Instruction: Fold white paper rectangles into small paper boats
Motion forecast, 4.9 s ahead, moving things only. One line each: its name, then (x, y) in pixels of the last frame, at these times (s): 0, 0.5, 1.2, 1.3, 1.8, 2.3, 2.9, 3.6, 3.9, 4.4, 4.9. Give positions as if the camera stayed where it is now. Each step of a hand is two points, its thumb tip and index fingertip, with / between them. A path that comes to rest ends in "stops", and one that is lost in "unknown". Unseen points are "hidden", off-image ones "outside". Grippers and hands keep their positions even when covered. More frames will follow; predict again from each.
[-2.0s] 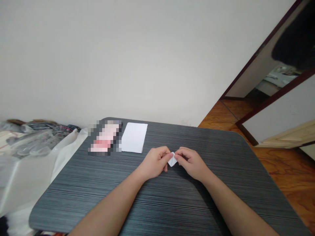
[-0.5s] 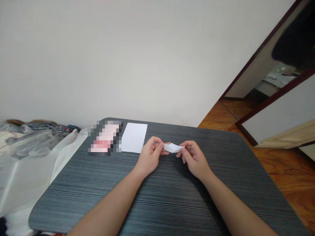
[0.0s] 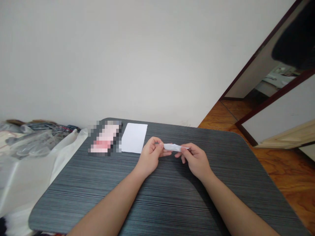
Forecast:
small white paper boat: (173, 147) (174, 150) (174, 150) (174, 150) (173, 151) (174, 153) (174, 154) (174, 155) (174, 154) (175, 153) (177, 151)
left hand: (164, 143)/(163, 145) (171, 152)/(171, 149) (171, 150)/(170, 151) (171, 150)/(170, 151) (171, 151)/(172, 151) (173, 157)/(173, 161) (173, 157)/(173, 164) (173, 158)/(173, 166) (173, 157)/(173, 165) (172, 155)/(173, 163) (171, 151)/(173, 159)
right hand: (182, 148)/(180, 149) (182, 149)/(179, 152) (177, 152)/(177, 158) (177, 152)/(177, 158) (177, 153)/(177, 159) (176, 156)/(175, 161) (176, 156)/(176, 161) (179, 150)/(178, 160) (176, 156)/(177, 162) (178, 153)/(178, 161) (181, 151)/(181, 157)

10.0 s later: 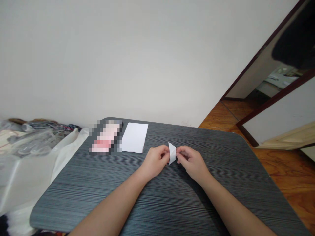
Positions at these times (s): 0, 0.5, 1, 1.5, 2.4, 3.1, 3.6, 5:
small white paper boat: (172, 153) (172, 154) (172, 155) (173, 154) (173, 153) (173, 154) (173, 152) (187, 136)
right hand: (178, 155)/(176, 154) (178, 154)/(174, 155) (178, 155)/(175, 156) (178, 156)/(174, 156) (177, 156)/(175, 159) (177, 157)/(175, 160) (178, 155)/(176, 158) (197, 141)/(193, 139)

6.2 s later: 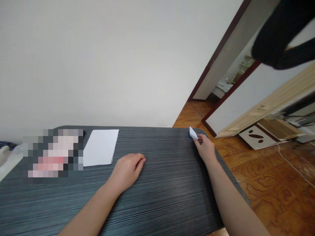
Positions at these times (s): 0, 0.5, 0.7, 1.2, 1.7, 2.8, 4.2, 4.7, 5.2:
white paper sheet: (100, 147) (100, 147) (100, 147) (100, 147) (100, 147) (103, 147) (147, 149) (147, 154) (148, 158)
left hand: (144, 159)/(145, 162) (143, 159)/(145, 161) (134, 152)/(137, 149) (118, 149)/(112, 142) (113, 147)/(110, 149) (104, 141)/(104, 145) (137, 151)/(135, 149) (138, 151)/(142, 147) (137, 152)/(142, 147)
right hand: (194, 139)/(197, 136) (175, 144)/(175, 138) (157, 151)/(156, 138) (156, 151)/(155, 141) (156, 151)/(155, 141) unknown

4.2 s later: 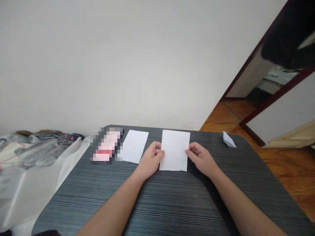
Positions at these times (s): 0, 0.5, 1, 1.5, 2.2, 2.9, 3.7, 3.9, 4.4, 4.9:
white paper sheet: (175, 150) (175, 155) (175, 159) (175, 159) (175, 157) (176, 154) stops
left hand: (165, 151)/(163, 149) (166, 151)/(169, 148) (165, 152)/(170, 148) (161, 145)/(164, 141) (166, 152)/(164, 143) (167, 152)/(168, 156) (165, 151)/(167, 155) (165, 150)/(167, 154) (167, 151)/(169, 154) (168, 153)/(169, 156)
right hand: (187, 151)/(187, 151) (186, 153)/(183, 153) (188, 154)/(183, 153) (190, 153)/(182, 151) (186, 154)/(183, 144) (187, 152)/(184, 145) (183, 156)/(181, 151) (183, 155)/(182, 151) (183, 156)/(182, 152) (184, 157)/(182, 148)

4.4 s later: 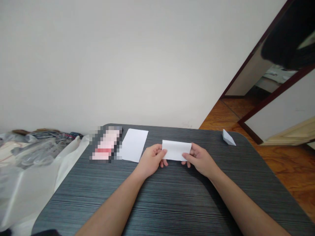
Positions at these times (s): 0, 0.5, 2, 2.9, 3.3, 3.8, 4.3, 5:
white paper sheet: (177, 151) (177, 152) (184, 176) (182, 172) (181, 167) (177, 157) (175, 155) (173, 151)
left hand: (167, 150)/(169, 153) (168, 152)/(169, 155) (172, 166)/(167, 172) (172, 161)/(172, 167) (172, 155)/(173, 160) (172, 154)/(170, 162) (170, 152)/(169, 158) (167, 149)/(166, 156)
right hand: (183, 154)/(182, 151) (184, 155)/(182, 147) (179, 156)/(178, 164) (181, 158)/(183, 165) (183, 156)/(185, 164) (184, 150)/(183, 157) (182, 153)/(182, 160) (182, 155)/(181, 163)

